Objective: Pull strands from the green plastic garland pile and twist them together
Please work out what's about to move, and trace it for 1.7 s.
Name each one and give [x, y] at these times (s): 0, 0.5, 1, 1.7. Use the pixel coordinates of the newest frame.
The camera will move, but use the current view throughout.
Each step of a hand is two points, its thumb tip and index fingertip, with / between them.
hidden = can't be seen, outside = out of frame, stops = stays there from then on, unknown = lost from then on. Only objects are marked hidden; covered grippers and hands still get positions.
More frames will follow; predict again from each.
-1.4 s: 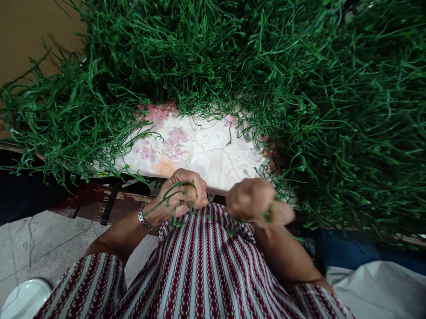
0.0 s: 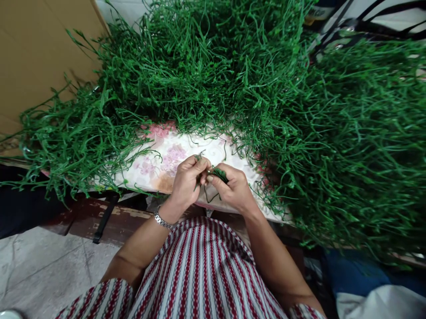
green plastic garland strand: [202, 168] [146, 156] [145, 147] [20, 78]
small bunch of green strand pieces: [220, 175] [210, 197] [216, 193] [217, 192]
left hand: [209, 159]/[207, 167] [147, 151]/[147, 161] [143, 154]/[146, 149] [31, 87]/[34, 87]
right hand: [208, 178]/[209, 183] [225, 201]/[216, 199] [225, 195]/[216, 194] [220, 193]/[215, 191]

